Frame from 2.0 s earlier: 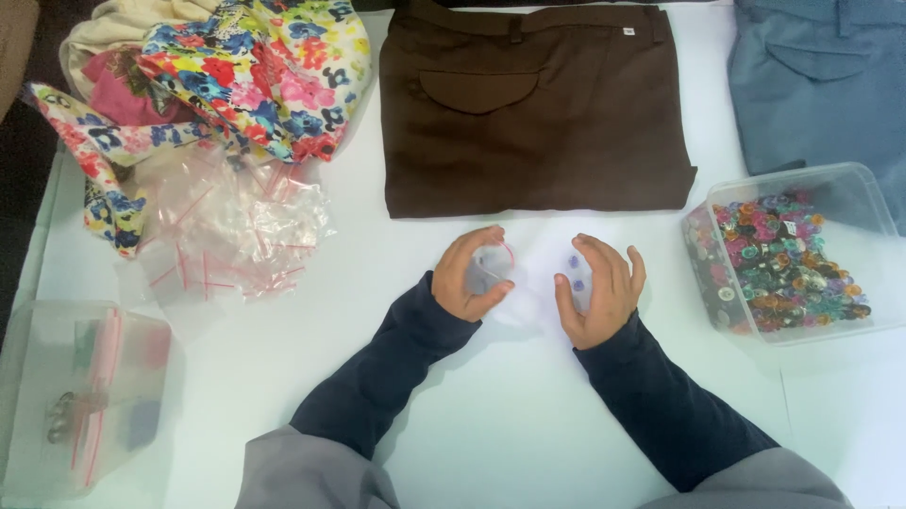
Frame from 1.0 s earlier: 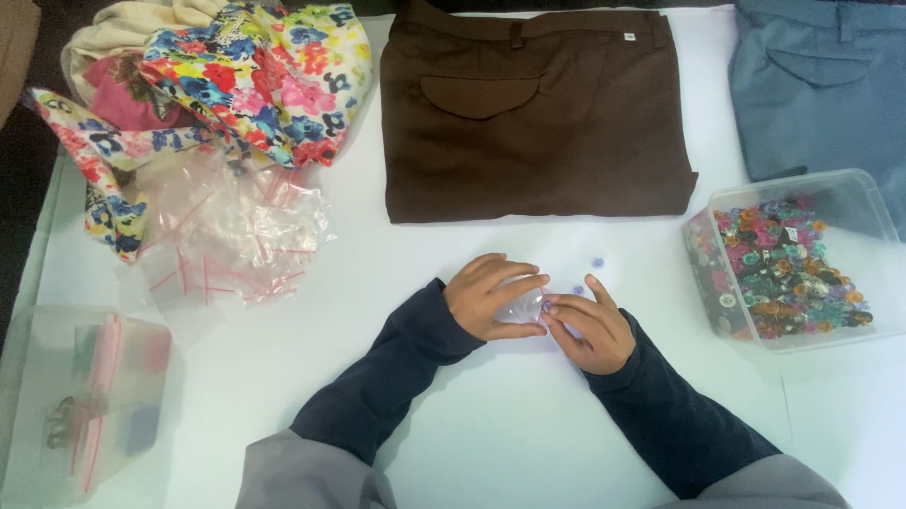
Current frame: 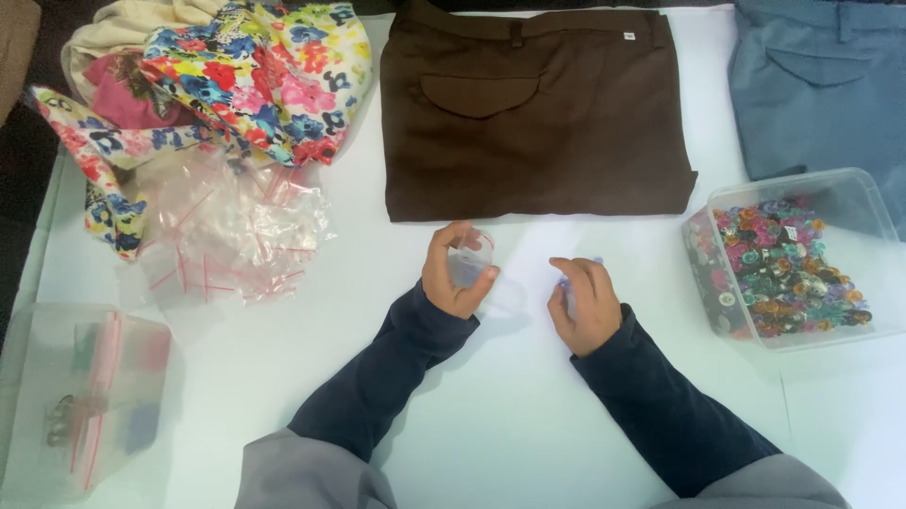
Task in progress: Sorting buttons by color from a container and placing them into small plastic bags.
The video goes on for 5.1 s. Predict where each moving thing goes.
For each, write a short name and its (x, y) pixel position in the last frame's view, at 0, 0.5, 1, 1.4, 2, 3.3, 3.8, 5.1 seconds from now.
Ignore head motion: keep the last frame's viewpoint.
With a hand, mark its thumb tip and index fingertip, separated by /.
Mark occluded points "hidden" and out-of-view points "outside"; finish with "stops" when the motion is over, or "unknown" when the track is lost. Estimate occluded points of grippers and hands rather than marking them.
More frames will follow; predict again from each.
small clear zip bag: (469, 262) (522, 297) (482, 263) (530, 299) (524, 299) (552, 260) (566, 267) (564, 294)
purple button: (597, 260) (597, 260) (581, 279) (567, 295) hidden hidden hidden hidden
left hand: (498, 265)/(468, 226) (547, 319)/(543, 270) (512, 267)/(480, 224) (551, 322)/(545, 271) (550, 313)/(531, 267) (544, 287)/(542, 271) (540, 280)/(542, 269) (543, 294)/(540, 270)
right hand: (566, 284)/(553, 258) (545, 301)/(551, 299) (570, 279)/(548, 254) (569, 298)/(570, 275) (528, 318)/(530, 281) (560, 276)/(554, 267) (561, 271)/(557, 272) (551, 286)/(555, 265)

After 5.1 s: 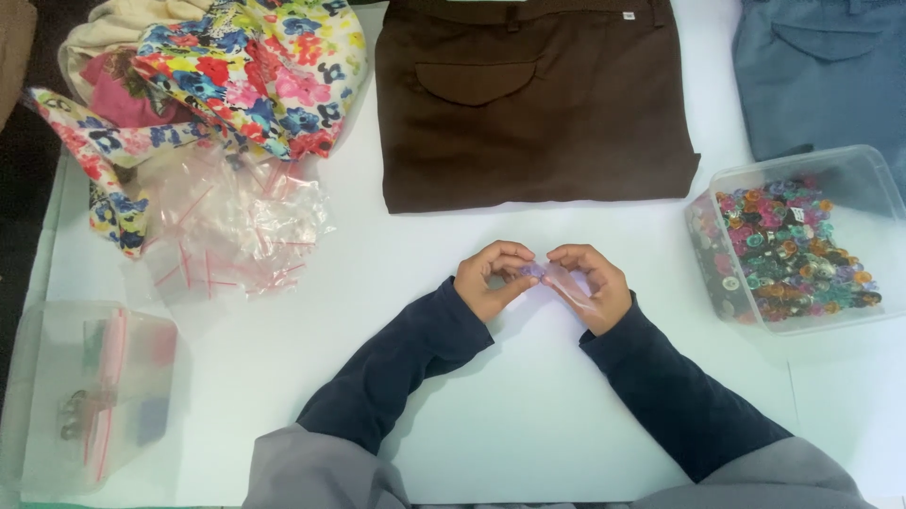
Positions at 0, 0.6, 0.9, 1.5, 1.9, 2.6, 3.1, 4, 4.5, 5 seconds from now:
small clear zip bag: (558, 280) (565, 260) (565, 262) (555, 246) (542, 248) (553, 254) (547, 256) (539, 295) (534, 297) (536, 306)
left hand: (536, 280)/(533, 256) (536, 273)/(534, 255) (536, 277)/(534, 257) (529, 268)/(530, 249) (538, 281)/(535, 252) (539, 287)/(538, 259) (520, 250)/(528, 246) (521, 263)/(522, 274) (517, 261)/(515, 276) (535, 275)/(530, 284)
right hand: (544, 272)/(548, 251) (553, 260)/(550, 262) (552, 265)/(555, 266) (551, 273)/(554, 257) (557, 270)/(557, 252) (554, 265)/(551, 264) (558, 263)/(553, 262) (553, 266)/(546, 266) (559, 265)/(544, 271) (547, 271)/(541, 280)

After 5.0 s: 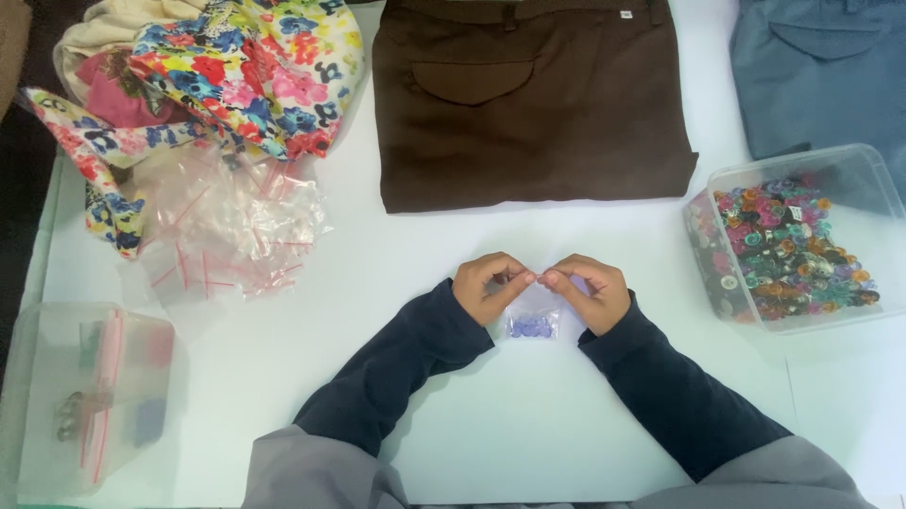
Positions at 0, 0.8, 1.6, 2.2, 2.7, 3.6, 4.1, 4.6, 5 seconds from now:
small clear zip bag: (534, 305) (534, 310) (537, 305) (532, 306) (521, 313) (108, 437) outside outside outside
left hand: (533, 274)/(528, 283) (538, 282)/(532, 279) (539, 283)/(527, 276) (530, 276)/(526, 275) (530, 288)/(521, 280) (110, 452)/(104, 450) outside outside outside
right hand: (544, 270)/(539, 279) (542, 275)/(539, 275) (546, 268)/(546, 269) (548, 270)/(544, 270) (537, 275)/(534, 274) (102, 416)/(83, 428) (59, 418)/(45, 416) (117, 415)/(83, 378) (84, 415)/(30, 411)

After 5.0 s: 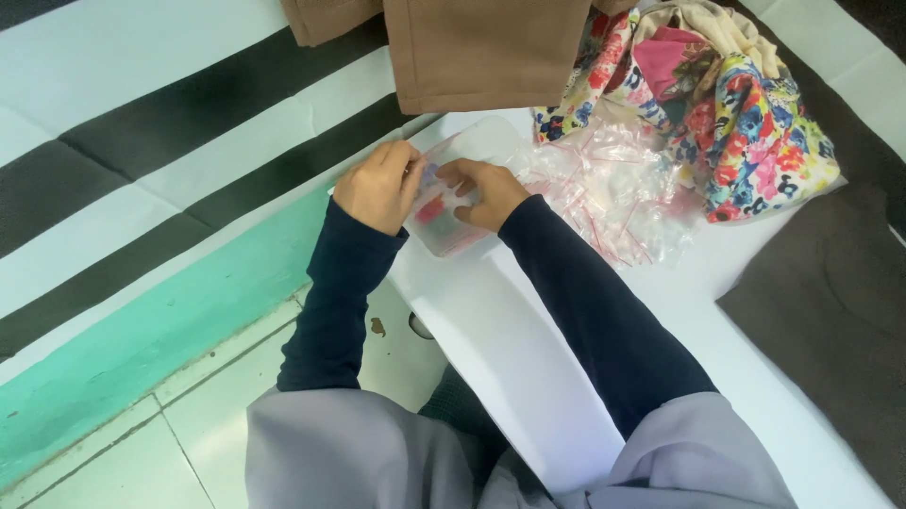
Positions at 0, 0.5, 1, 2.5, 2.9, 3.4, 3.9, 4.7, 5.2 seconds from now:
small clear zip bag: (429, 174) (420, 171) (428, 184) (440, 204) hidden hidden hidden hidden hidden
left hand: (416, 163)/(413, 163) (397, 164)/(394, 164) (410, 183)/(409, 181) (462, 224)/(422, 192) (431, 217)/(426, 211) (432, 208)/(424, 204) (455, 206)/(426, 191) (510, 297)/(503, 262) (582, 329)/(586, 292)
right hand: (456, 211)/(438, 175) (448, 193)/(444, 192) (453, 201)/(452, 196) (460, 203)/(455, 191) (474, 193)/(457, 177) (468, 186)/(459, 180) (490, 198)/(489, 188) (514, 287)/(508, 265) (599, 335)/(599, 311)

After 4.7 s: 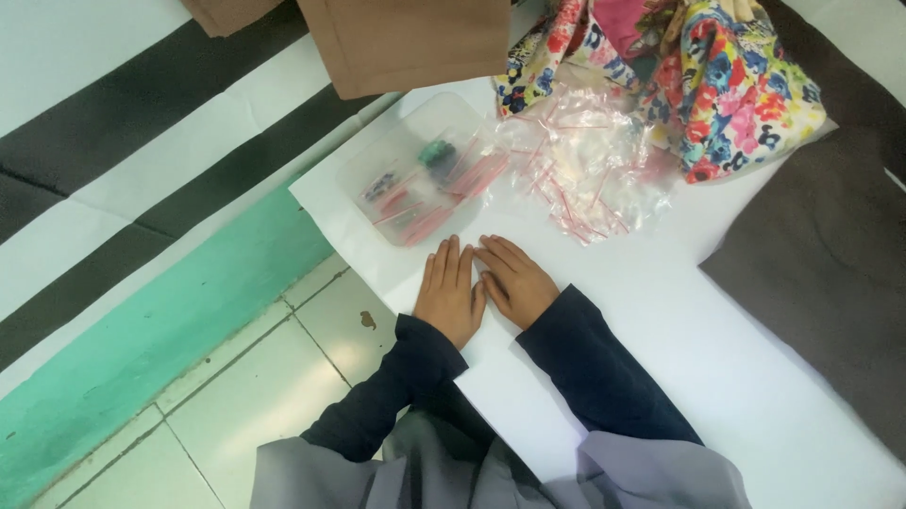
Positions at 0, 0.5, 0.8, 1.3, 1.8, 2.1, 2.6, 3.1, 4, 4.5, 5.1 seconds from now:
left hand: (480, 283)/(470, 248) (558, 310)/(560, 271) (644, 370)/(661, 336) (769, 482)/(801, 457) outside outside outside outside outside outside outside
right hand: (482, 273)/(474, 251) (573, 315)/(571, 290) (667, 382)/(669, 358) (789, 502)/(802, 484) outside outside outside outside outside outside outside

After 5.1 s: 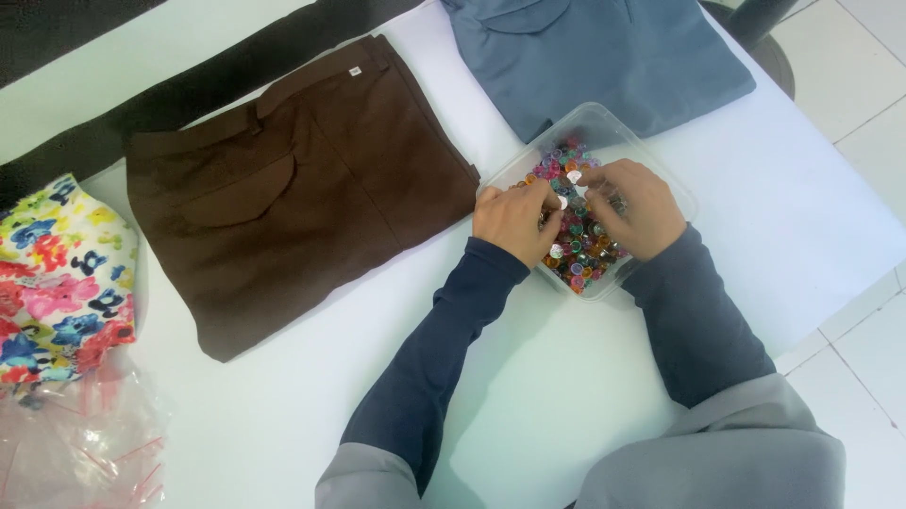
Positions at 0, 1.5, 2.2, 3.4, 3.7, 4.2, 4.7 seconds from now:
shiny light green button: (562, 202) (421, 289) stops
left hand: (559, 212)/(551, 208) (418, 292)/(416, 289) (420, 299)/(418, 290) (531, 244)/(527, 215) (534, 238)/(522, 218) (533, 234)/(532, 220) (512, 269)/(512, 266)
right hand: (588, 192)/(584, 184) (429, 295)/(424, 290) (430, 291)/(422, 284) (560, 231)/(550, 212) (545, 250)/(531, 218) (547, 216)/(548, 216) (515, 258)/(517, 253)

